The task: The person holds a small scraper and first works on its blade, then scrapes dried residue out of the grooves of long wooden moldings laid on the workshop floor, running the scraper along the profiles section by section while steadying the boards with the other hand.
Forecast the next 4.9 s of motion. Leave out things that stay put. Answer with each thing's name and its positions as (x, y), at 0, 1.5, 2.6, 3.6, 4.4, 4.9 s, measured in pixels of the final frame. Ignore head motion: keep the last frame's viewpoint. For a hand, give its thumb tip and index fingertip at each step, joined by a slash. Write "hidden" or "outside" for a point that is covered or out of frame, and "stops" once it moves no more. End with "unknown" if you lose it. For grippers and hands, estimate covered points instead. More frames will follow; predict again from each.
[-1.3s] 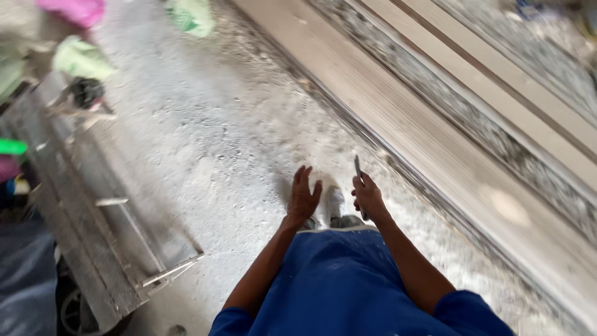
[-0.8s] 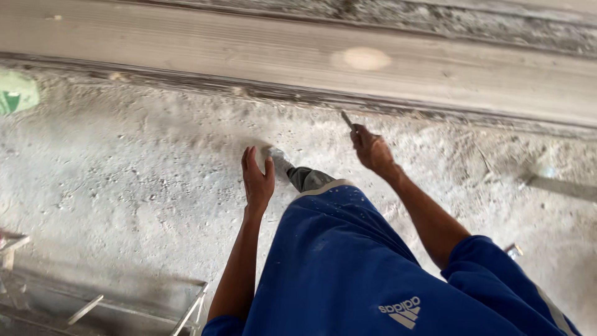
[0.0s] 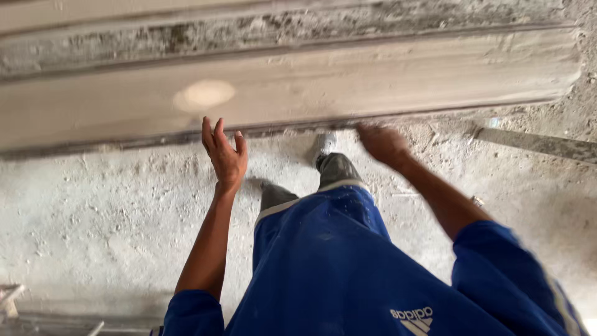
small metal scraper with dark handle: (371, 132) (323, 147) (464, 147) (461, 146) (337, 178) (396, 157)
left hand: (239, 134)/(221, 119) (339, 110)/(336, 60) (382, 110)/(391, 74) (387, 111)/(396, 76) (395, 110)/(403, 74) (398, 109)/(406, 72)
right hand: (363, 138)/(359, 121) (333, 137)/(338, 134) (479, 134)/(467, 126) (489, 141)/(465, 140) (357, 152)/(345, 152) (395, 159)/(393, 144)

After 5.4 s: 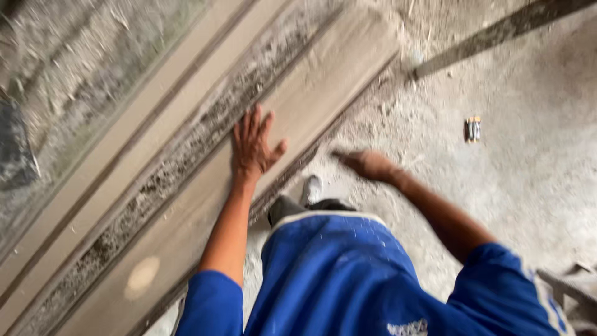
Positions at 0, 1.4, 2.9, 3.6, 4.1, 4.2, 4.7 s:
small metal scraper with dark handle: (348, 158) (380, 117) (379, 130) (321, 169) (367, 112) (406, 87) (382, 100)
right hand: (351, 156)/(342, 143) (386, 98)/(375, 100) (383, 114)/(379, 109) (326, 143)/(326, 136) (367, 97)/(361, 102) (407, 61)/(399, 71) (391, 74)/(381, 85)

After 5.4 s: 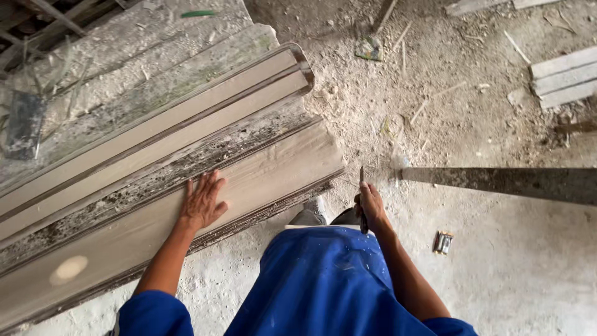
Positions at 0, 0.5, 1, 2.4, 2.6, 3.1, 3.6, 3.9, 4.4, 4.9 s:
small metal scraper with dark handle: (362, 199) (365, 164) (358, 154) (375, 75) (379, 53) (317, 71) (307, 74) (317, 69) (324, 87) (337, 81)
left hand: (228, 201)/(222, 176) (322, 167)/(296, 140) (337, 157)/(306, 127) (298, 126)/(273, 116) (296, 130)/(266, 127) (300, 136)/(277, 133) (298, 130)/(272, 127) (287, 129)/(260, 129) (297, 146)/(269, 145) (297, 146)/(270, 144)
right hand: (363, 183)/(358, 189) (357, 150)/(354, 150) (345, 143)/(343, 147) (378, 73)/(384, 65) (376, 41)/(376, 38) (307, 50)/(322, 44) (298, 56)/(304, 53) (305, 56)/(309, 63) (316, 81)/(316, 76) (325, 86)/(327, 79)

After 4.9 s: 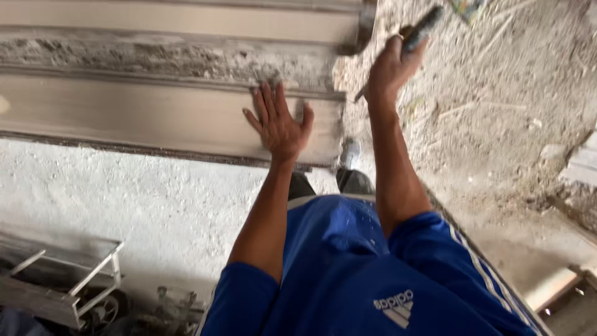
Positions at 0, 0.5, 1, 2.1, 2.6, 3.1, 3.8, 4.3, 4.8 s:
small metal scraper with dark handle: (403, 49) (383, 74) (374, 78) (403, 85) (385, 44) (417, 39) (384, 77) (387, 95) (367, 178)
left hand: (307, 107)/(277, 85) (306, 104)/(276, 81) (305, 100)/(275, 76) (328, 110)/(293, 65) (319, 131)/(280, 73) (322, 143)/(283, 87) (317, 149)/(278, 95) (315, 148)/(278, 95) (312, 149)/(273, 94)
right hand: (386, 45)/(395, 36) (382, 58)/(389, 50) (375, 68)/(382, 60) (406, 57)/(409, 58) (384, 15)/(394, 11) (395, 45)/(403, 36) (377, 72)/(378, 68) (387, 79)/(394, 71) (350, 193)/(357, 182)

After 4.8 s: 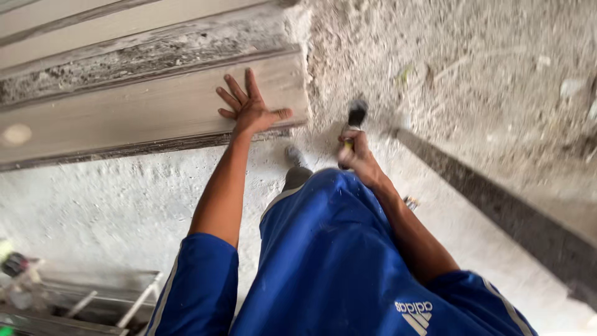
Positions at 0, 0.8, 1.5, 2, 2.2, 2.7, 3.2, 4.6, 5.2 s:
small metal scraper with dark handle: (353, 129) (315, 152) (312, 142) (315, 138) (316, 134) (319, 125) (335, 87) (311, 128) (320, 117)
left hand: (292, 115)/(244, 71) (313, 140)/(288, 80) (310, 134)/(291, 79) (312, 131)/(292, 79) (312, 123)/(292, 75) (311, 125)/(290, 76) (297, 135)/(287, 77) (248, 118)/(220, 80) (250, 113)/(232, 72)
right hand: (339, 149)/(344, 136) (308, 153)/(315, 139) (308, 149)/(317, 134) (307, 144)/(316, 130) (312, 131)/(318, 120) (313, 134)/(317, 119) (334, 95)/(332, 84) (317, 136)/(310, 116) (320, 121)/(317, 106)

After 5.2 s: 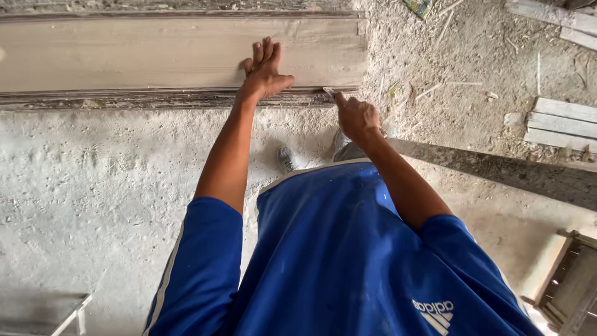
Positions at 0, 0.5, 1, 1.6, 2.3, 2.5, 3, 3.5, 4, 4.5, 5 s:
small metal scraper with dark handle: (343, 104) (462, 121) (320, 19) (364, 3) (439, 10) (362, 7) outside outside outside outside outside
left hand: (289, 83)/(274, 43) (292, 75)/(280, 48) (259, 36)/(241, 21) (252, 32)/(232, 15) (251, 36)/(231, 21) (228, 43)/(194, 30) (234, 56)/(174, 51) (240, 56)/(173, 46) (247, 50)/(189, 42) (122, 40)/(49, 47) (135, 38)/(62, 42)
right hand: (343, 107)/(341, 94) (447, 107)/(443, 104) (315, 25)/(310, 8) (364, 16)/(366, 8) (424, 19)/(419, 15) (359, 9)/outside outside (300, 0)/outside outside outside outside

